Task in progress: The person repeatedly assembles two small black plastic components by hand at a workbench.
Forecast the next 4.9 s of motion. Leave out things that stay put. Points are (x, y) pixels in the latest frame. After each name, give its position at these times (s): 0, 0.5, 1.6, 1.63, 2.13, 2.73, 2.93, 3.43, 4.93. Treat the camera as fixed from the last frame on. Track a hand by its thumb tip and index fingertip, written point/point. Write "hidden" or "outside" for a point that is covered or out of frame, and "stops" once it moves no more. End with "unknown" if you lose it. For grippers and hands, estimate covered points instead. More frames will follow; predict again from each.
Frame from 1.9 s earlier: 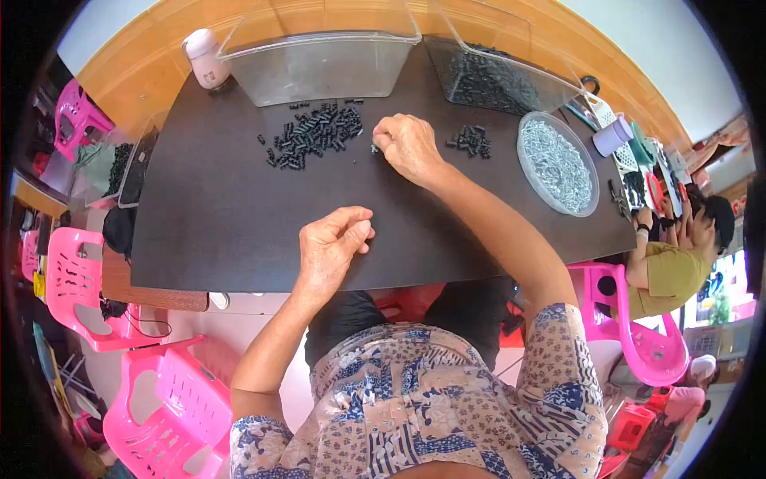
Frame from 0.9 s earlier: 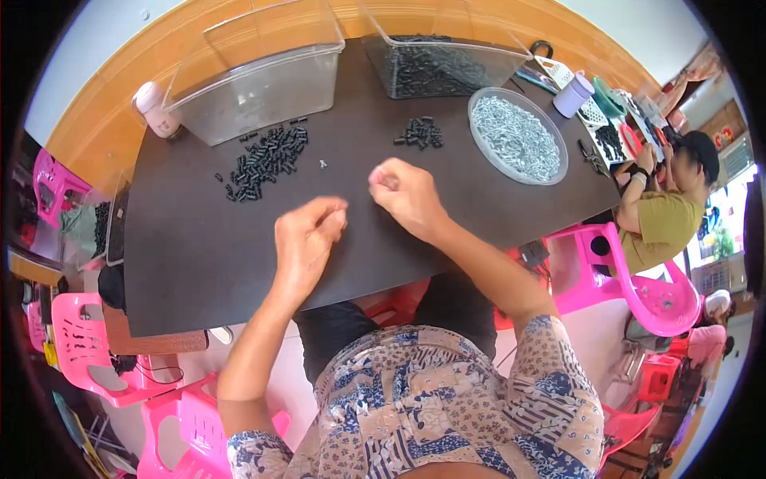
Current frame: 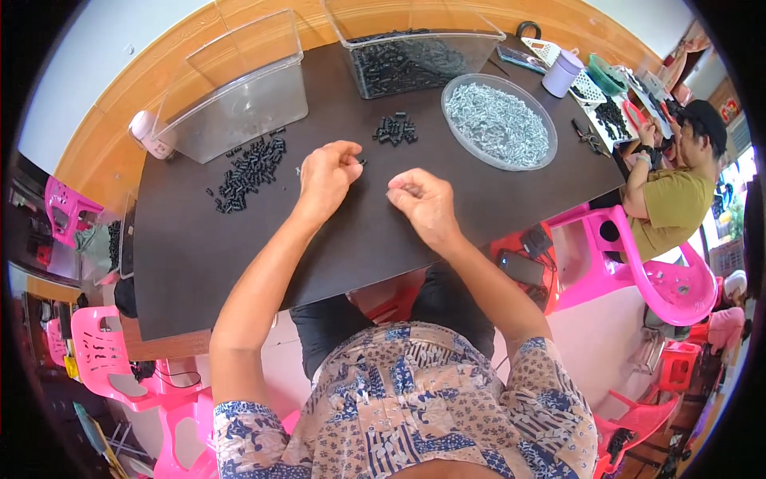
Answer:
small silver spring: (387, 193) (351, 217) hidden hidden hidden hidden hidden hidden hidden
black plastic sleeve: (360, 159) (342, 219) (321, 238) (321, 237) (310, 233) (320, 238) (320, 239) (319, 240) (325, 256)
black plastic plunger: hidden hidden hidden hidden hidden hidden hidden (306, 137) (321, 251)
left hand: (355, 168)/(358, 151) (344, 230)/(342, 211) (326, 242)/(321, 231) (326, 241)/(321, 232) (311, 238)/(312, 227) (318, 244)/(321, 234) (318, 245)/(320, 236) (319, 246)/(321, 235) (327, 262)/(324, 253)
right hand: (393, 193)/(394, 188) (361, 217)/(359, 207) (332, 242)/(319, 232) (332, 243)/(319, 233) (348, 170)/(341, 162) (294, 122)/(290, 122) (293, 126)/(291, 126) (310, 136)/(311, 131) (333, 250)/(330, 248)

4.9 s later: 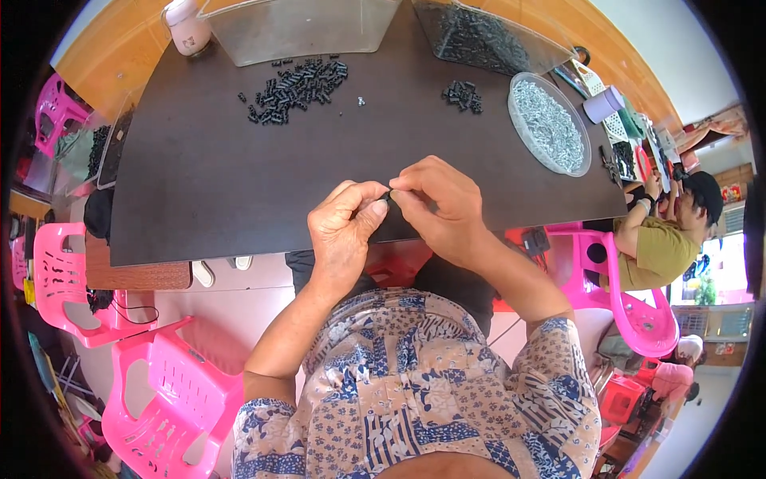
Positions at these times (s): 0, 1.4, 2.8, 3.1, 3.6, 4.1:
black plastic sleeve: (385, 198) (389, 206) (386, 209) (384, 214) (381, 220) (422, 150)
black plastic plunger: (390, 190) (391, 200) (387, 202) (387, 202) (382, 213) (425, 143)
left hand: (386, 205)/(384, 194) (387, 205)/(387, 198) (373, 198)/(385, 204) (365, 202)/(382, 211) (374, 216)/(384, 213) (387, 214)/(400, 215)
right hand: (402, 193)/(406, 189) (404, 202)/(399, 193) (385, 212)/(384, 188) (391, 215)/(388, 192) (382, 220)/(380, 203) (422, 162)/(425, 139)

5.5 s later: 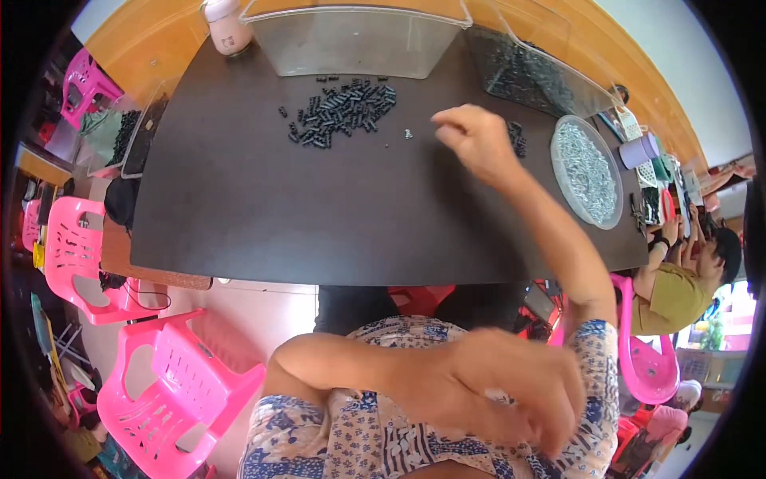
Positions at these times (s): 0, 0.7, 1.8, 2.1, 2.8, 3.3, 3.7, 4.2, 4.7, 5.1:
small silver spring: (408, 135) (409, 147) (408, 180) (400, 175) (392, 196) (395, 196) (432, 207) (502, 207) stops
small silver spring: (407, 132) (409, 144) (408, 177) (405, 173) (395, 109) stops
black plastic sleeve: hidden hidden hidden hidden hidden hidden hidden hidden (465, 128) (456, 167)
left hand: (529, 443)/(543, 450) (375, 181)/(384, 173) (398, 171)/(396, 178) (389, 164)/(389, 179) (386, 185)/(387, 188) (385, 178)/(388, 186) (410, 189)/(412, 204) (484, 129)/(489, 122) (460, 124)/(464, 119) (445, 170)/(455, 157)
right hand: (444, 131)/(440, 120) (415, 140)/(417, 133) (407, 178)/(405, 166) (410, 168)/(411, 152) (404, 107)/(403, 93) (399, 196)/(401, 186) (425, 206)/(429, 203) (491, 207)/(492, 204) stops

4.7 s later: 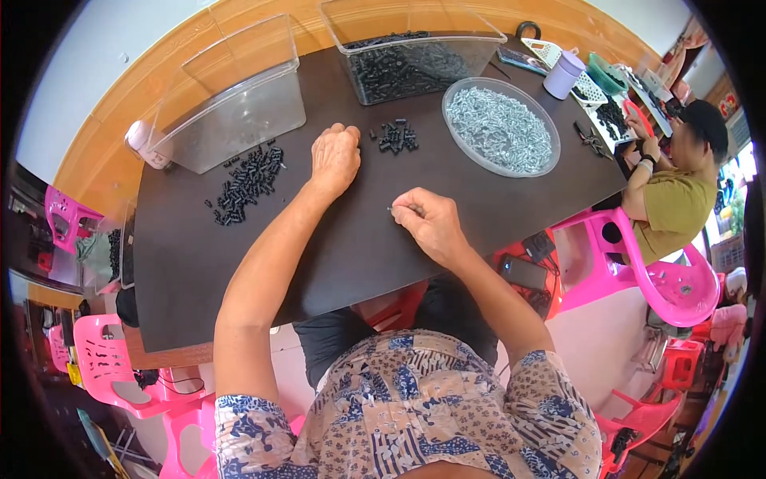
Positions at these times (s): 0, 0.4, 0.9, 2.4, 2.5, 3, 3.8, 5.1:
small silver spring: (390, 208) (391, 208) (348, 229) hidden hidden hidden hidden hidden
black plastic sleeve: (359, 147) (349, 190) (332, 241) (315, 254) (308, 250) (299, 256) stops
left hand: (352, 147)/(355, 139) (341, 198)/(345, 182) (333, 242)/(334, 225) (310, 256)/(313, 248) (307, 256)/(310, 248) (298, 262)/(300, 253) stops
right hand: (398, 211)/(398, 207) (399, 208)/(397, 206) (360, 232)/(358, 226) (329, 249)/(313, 238) (326, 240)/(312, 229) (303, 155)/(302, 150) (307, 148)/(304, 145) (298, 178)/(293, 176)

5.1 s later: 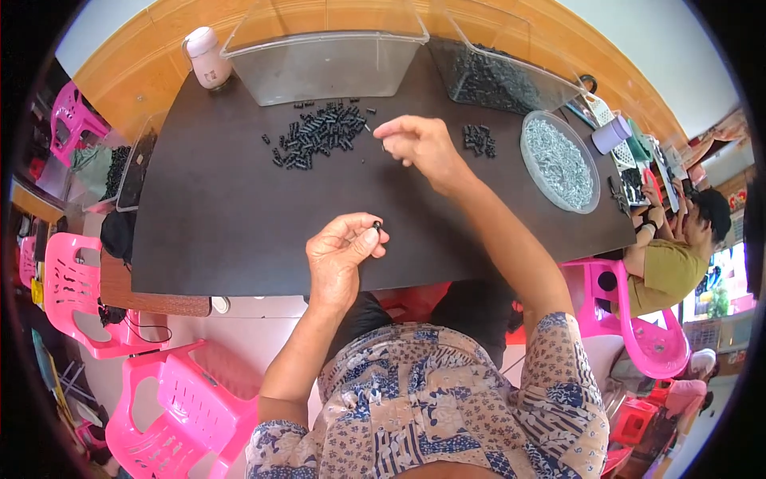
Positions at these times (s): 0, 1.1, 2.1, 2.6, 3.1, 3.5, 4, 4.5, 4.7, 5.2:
black plastic sleeve: (377, 225) (415, 249) (421, 265) (420, 256) (419, 259) (413, 262) (417, 256) (420, 251) stops
black plastic plunger: hidden (418, 244) (425, 261) (422, 251) (424, 252) (416, 258) (419, 252) (423, 246) (428, 246) (428, 239)
left hand: (376, 231)/(378, 221) (411, 249)/(414, 244) (419, 263)/(421, 260) (416, 254)/(419, 251) (415, 258)/(420, 254) (410, 265)/(413, 258) (416, 262)/(414, 258) (411, 253)/(416, 253) (418, 245)/(422, 245) (419, 241)/(430, 244)
right hand: (389, 142)/(382, 139) (424, 242)/(421, 235) (435, 257)/(433, 255) (432, 250)/(431, 244) (436, 250)/(433, 244) (432, 252)/(427, 250) (427, 260)/(424, 253) (420, 268)/(427, 235) (420, 260)/(425, 230) (428, 253)/(436, 227)

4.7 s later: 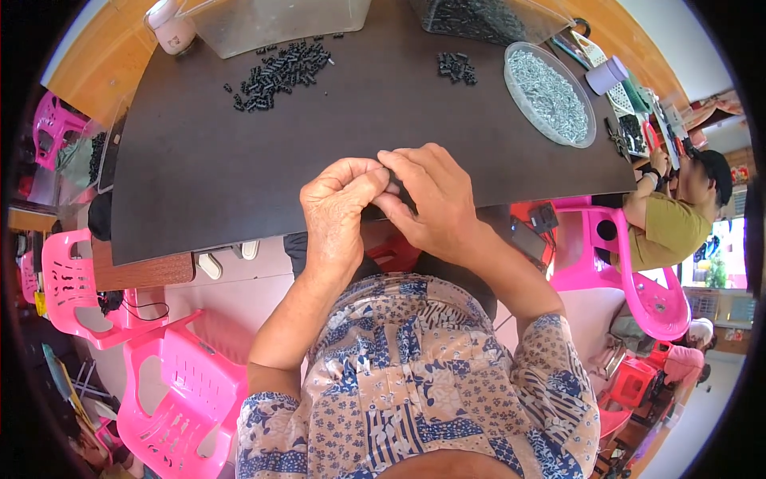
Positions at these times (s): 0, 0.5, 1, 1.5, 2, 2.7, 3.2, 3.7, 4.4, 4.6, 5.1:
black plastic sleeve: (393, 181) (388, 178) (386, 181) (380, 182) (383, 201) (402, 171) hidden hidden hidden hidden hidden
black plastic plunger: (393, 174) (392, 165) (386, 171) (380, 173) (383, 190) (405, 161) hidden hidden hidden hidden hidden
black plastic sleeve: hidden hidden hidden hidden hidden hidden hidden hidden (441, 57) (401, 109) (362, 135)
left hand: (380, 173)/(386, 173) (380, 167)/(395, 171) (380, 177)/(390, 176) (371, 183)/(382, 179) (379, 189)/(386, 198) (367, 162)/(387, 170) (362, 159)/(374, 162) (363, 162)/(374, 163) (365, 160)/(374, 156) (373, 142)/(374, 132) (359, 146)/(353, 132)
right hand: (387, 192)/(386, 155) (396, 183)/(398, 150) (393, 187)/(386, 157) (385, 195)/(385, 171) (382, 205)/(392, 188) (404, 173)/(408, 151) (483, 3)/outside (474, 21)/(476, 19) (447, 61)/(445, 58) (410, 105)/(404, 100) (373, 142)/(363, 129)

